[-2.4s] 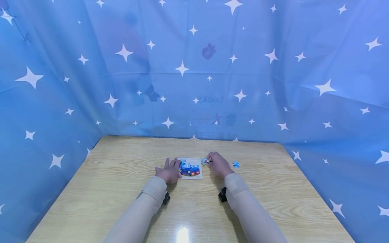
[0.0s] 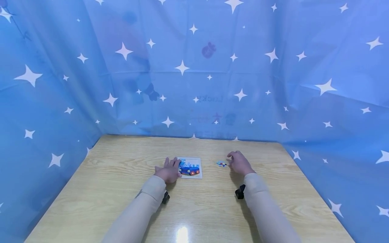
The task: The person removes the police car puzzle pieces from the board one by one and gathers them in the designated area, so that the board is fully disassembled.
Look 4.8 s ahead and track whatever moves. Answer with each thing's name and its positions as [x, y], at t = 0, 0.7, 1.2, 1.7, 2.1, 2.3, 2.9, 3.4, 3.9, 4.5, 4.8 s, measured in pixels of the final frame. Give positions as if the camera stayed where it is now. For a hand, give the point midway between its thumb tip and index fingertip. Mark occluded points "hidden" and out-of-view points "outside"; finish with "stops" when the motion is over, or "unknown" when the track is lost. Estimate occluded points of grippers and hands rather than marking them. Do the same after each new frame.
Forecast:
right hand: [233, 160] [228, 164] [228, 160] [201, 162] [195, 162] [193, 163] [190, 164] stops

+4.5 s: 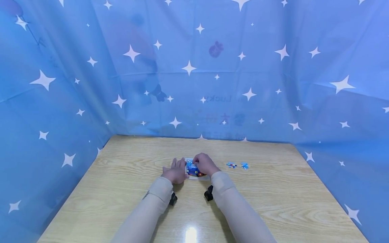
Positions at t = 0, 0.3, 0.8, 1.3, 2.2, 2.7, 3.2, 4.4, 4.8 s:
light blue corner puzzle piece: [190, 162] [190, 163] [189, 162] [190, 162] [193, 162] [197, 162] [201, 162] [212, 164] [214, 164]
right hand: [198, 164] [197, 164] [197, 164] [195, 161] [198, 162] [202, 162] [207, 162] [218, 164] [219, 164]

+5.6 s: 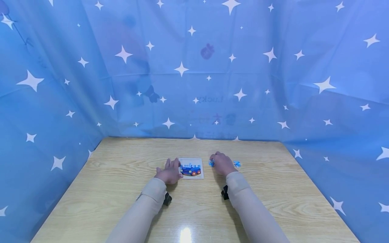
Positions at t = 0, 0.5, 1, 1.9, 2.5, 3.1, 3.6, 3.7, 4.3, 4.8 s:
right hand: [217, 163] [217, 162] [206, 166] [203, 170] stops

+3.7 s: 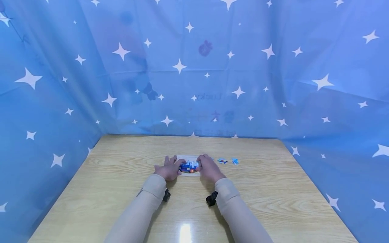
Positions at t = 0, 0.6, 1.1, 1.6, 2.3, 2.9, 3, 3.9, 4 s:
blue edge puzzle piece with car section: [196, 164] [195, 164] [195, 164] [196, 165] [202, 164] [209, 164] [209, 164] [216, 164] [217, 164]
right hand: [201, 166] [201, 165] [201, 165] [202, 165] [208, 165] [215, 164] [216, 164] [223, 165] [224, 165]

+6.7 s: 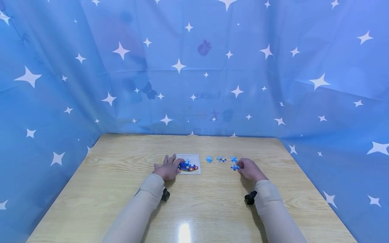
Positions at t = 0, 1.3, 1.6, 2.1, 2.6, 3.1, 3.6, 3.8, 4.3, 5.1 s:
right hand: [243, 168] [211, 163] [201, 163] [197, 163] [193, 163] stops

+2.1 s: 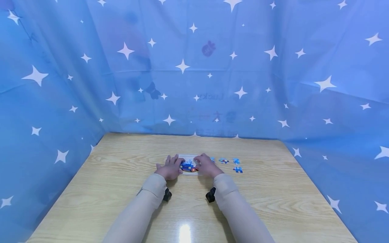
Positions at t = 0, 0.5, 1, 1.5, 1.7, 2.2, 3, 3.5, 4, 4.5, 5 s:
dark blue puzzle piece with car body: [189, 164] [189, 164] [189, 164] [189, 164] [189, 164] [189, 164] [189, 164] [191, 164] [194, 163] [196, 163] [199, 163]

